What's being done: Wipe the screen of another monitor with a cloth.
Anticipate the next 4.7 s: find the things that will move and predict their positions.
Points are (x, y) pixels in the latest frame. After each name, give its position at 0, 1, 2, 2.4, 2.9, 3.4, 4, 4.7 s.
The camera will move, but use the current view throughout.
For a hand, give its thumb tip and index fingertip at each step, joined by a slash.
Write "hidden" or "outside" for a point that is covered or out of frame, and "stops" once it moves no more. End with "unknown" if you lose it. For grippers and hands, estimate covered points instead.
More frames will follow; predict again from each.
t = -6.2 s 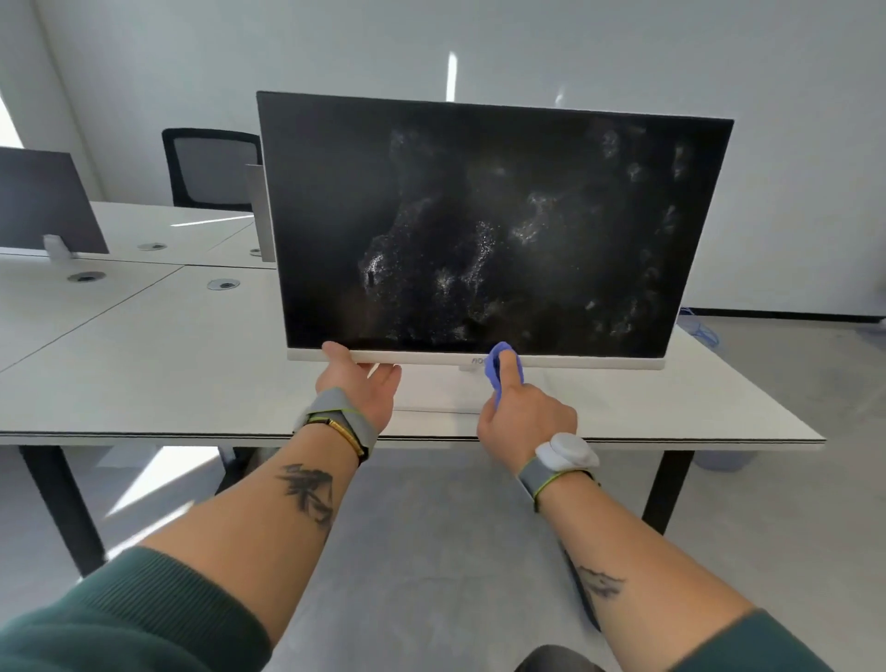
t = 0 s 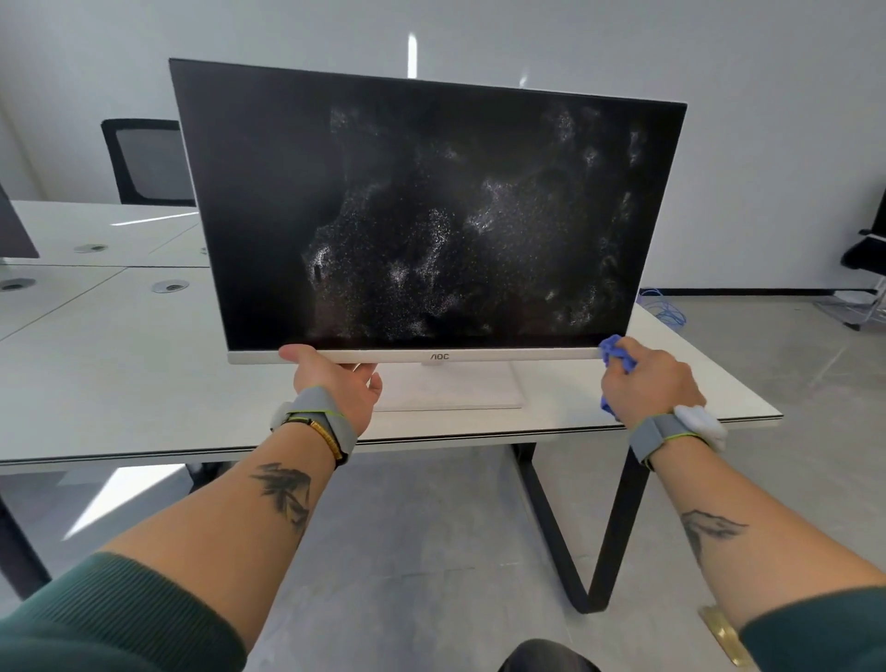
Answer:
blue cloth: (615, 355) (310, 357) (258, 137) (334, 115) (376, 95) (294, 120) (293, 123) (289, 171)
left hand: (216, 397)/(310, 376) (207, 328)/(241, 338) (216, 236)/(245, 260) (229, 44)/(237, 21) (239, 36)/(255, 76) (233, 59)/(262, 63) (252, 58)/(270, 96) (231, 116)/(256, 61)
right hand: (622, 360)/(618, 354) (309, 370)/(301, 363) (282, 167)/(258, 124) (354, 150)/(326, 57) (381, 137)/(384, 52) (307, 162)/(283, 67) (306, 168)/(282, 71) (312, 200)/(257, 119)

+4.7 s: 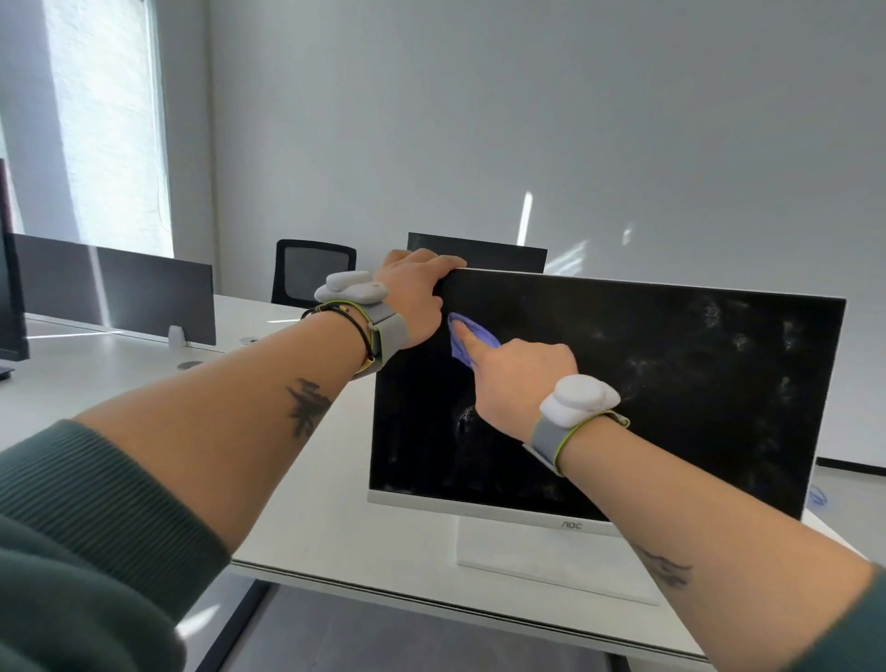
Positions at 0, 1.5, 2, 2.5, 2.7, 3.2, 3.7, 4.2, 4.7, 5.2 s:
blue cloth: (471, 338) hidden (410, 392) (395, 457) (392, 486) (449, 399) (457, 429) (496, 362) (496, 357) (505, 345)
left hand: (432, 290)/(459, 251) (389, 261)/(399, 284) (382, 320)/(391, 345) (380, 387)/(385, 422) (372, 396)/(382, 428) (370, 394)/(386, 420) (368, 389)/(386, 412) stops

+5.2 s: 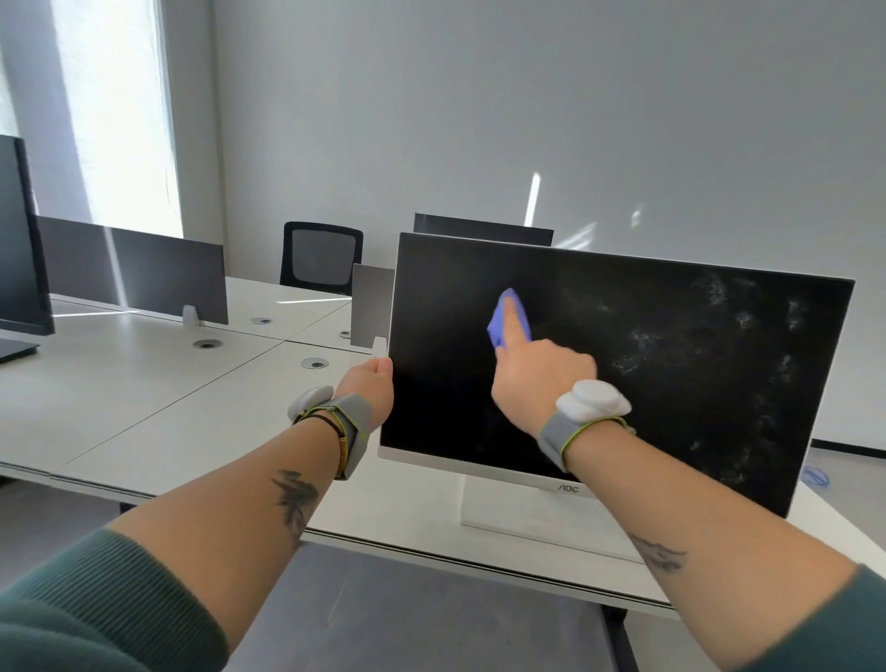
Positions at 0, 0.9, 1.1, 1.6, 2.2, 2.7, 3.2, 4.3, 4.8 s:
blue cloth: (507, 317) (513, 263) (440, 280) (412, 280) (434, 244) (557, 269) (578, 269) (441, 255) (431, 445)
left hand: (377, 362)/(391, 383) (420, 232)/(438, 220) (419, 217)/(443, 224) (404, 207)/(429, 226) (414, 212)/(439, 232) (420, 236)/(434, 233) (412, 256)/(427, 239) (399, 282)/(426, 297) (391, 365)/(408, 382)
right hand: (513, 348)/(518, 283) (515, 300)/(521, 231) (446, 319)/(435, 247) (418, 323)/(407, 253) (433, 285)/(435, 212) (559, 306)/(572, 237) (570, 293)/(595, 242) (452, 294)/(442, 220) (446, 481)/(423, 412)

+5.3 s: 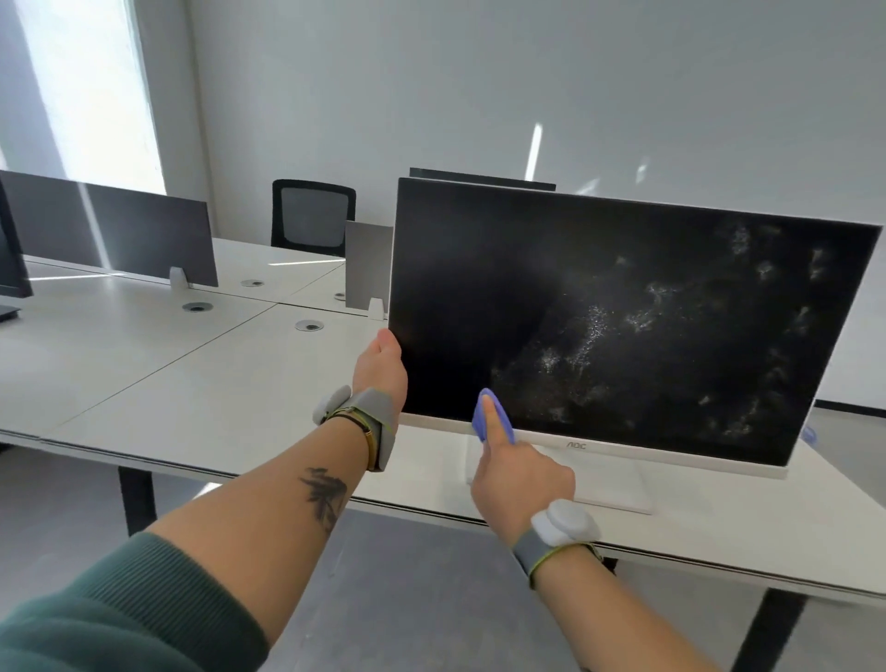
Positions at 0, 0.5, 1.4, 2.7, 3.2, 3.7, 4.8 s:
blue cloth: (491, 414) (510, 421) (473, 427) (458, 418) (516, 432) (479, 424) (427, 426)
left hand: (380, 334)/(406, 354) (376, 336)/(400, 356) (374, 337)/(397, 356) (378, 333)/(391, 350) (380, 368)/(404, 392) (387, 400)/(402, 407) (407, 419)/(398, 412)
right hand: (495, 448)/(498, 381) (488, 455)/(528, 406) (456, 449)/(472, 400) (468, 431)/(458, 428) (522, 451)/(517, 431) (482, 470)/(486, 412) (433, 466)/(424, 408)

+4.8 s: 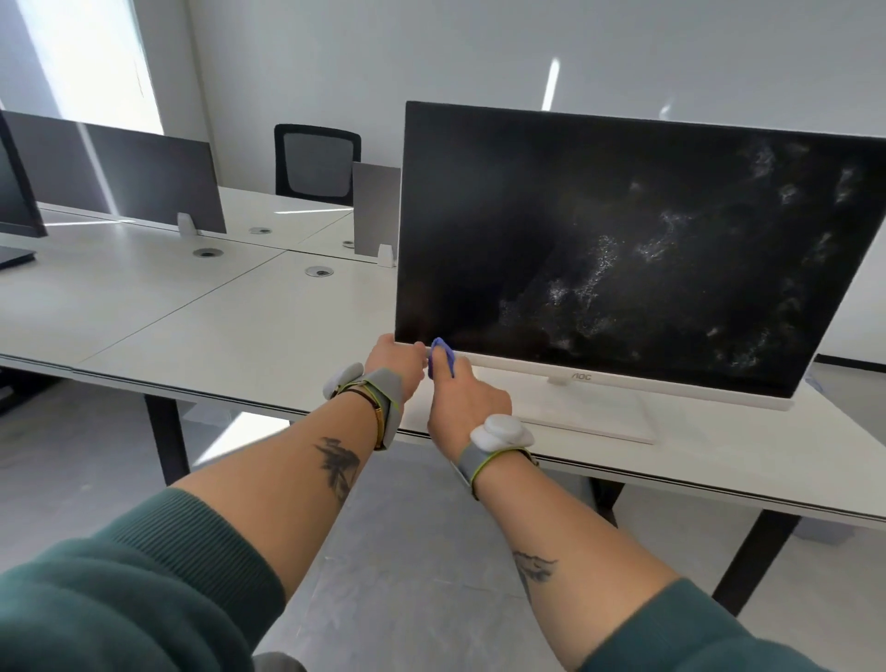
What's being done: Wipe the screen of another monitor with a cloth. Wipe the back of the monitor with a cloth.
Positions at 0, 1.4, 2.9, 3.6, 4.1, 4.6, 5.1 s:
blue cloth: (440, 356) (396, 379) (394, 354) (383, 351) (420, 347) (459, 332) (439, 358)
left hand: (421, 351)/(412, 345) (381, 395)/(384, 369) (335, 405)/(346, 365) (296, 377)/(354, 339) (305, 356)/(382, 337) (304, 351)/(389, 331) (304, 347)/(391, 322)
right hand: (446, 394)/(437, 340) (404, 399)/(394, 386) (381, 369)/(395, 370) (348, 363)/(381, 360) (385, 355)/(428, 352) (426, 340)/(466, 337) (411, 355)/(446, 366)

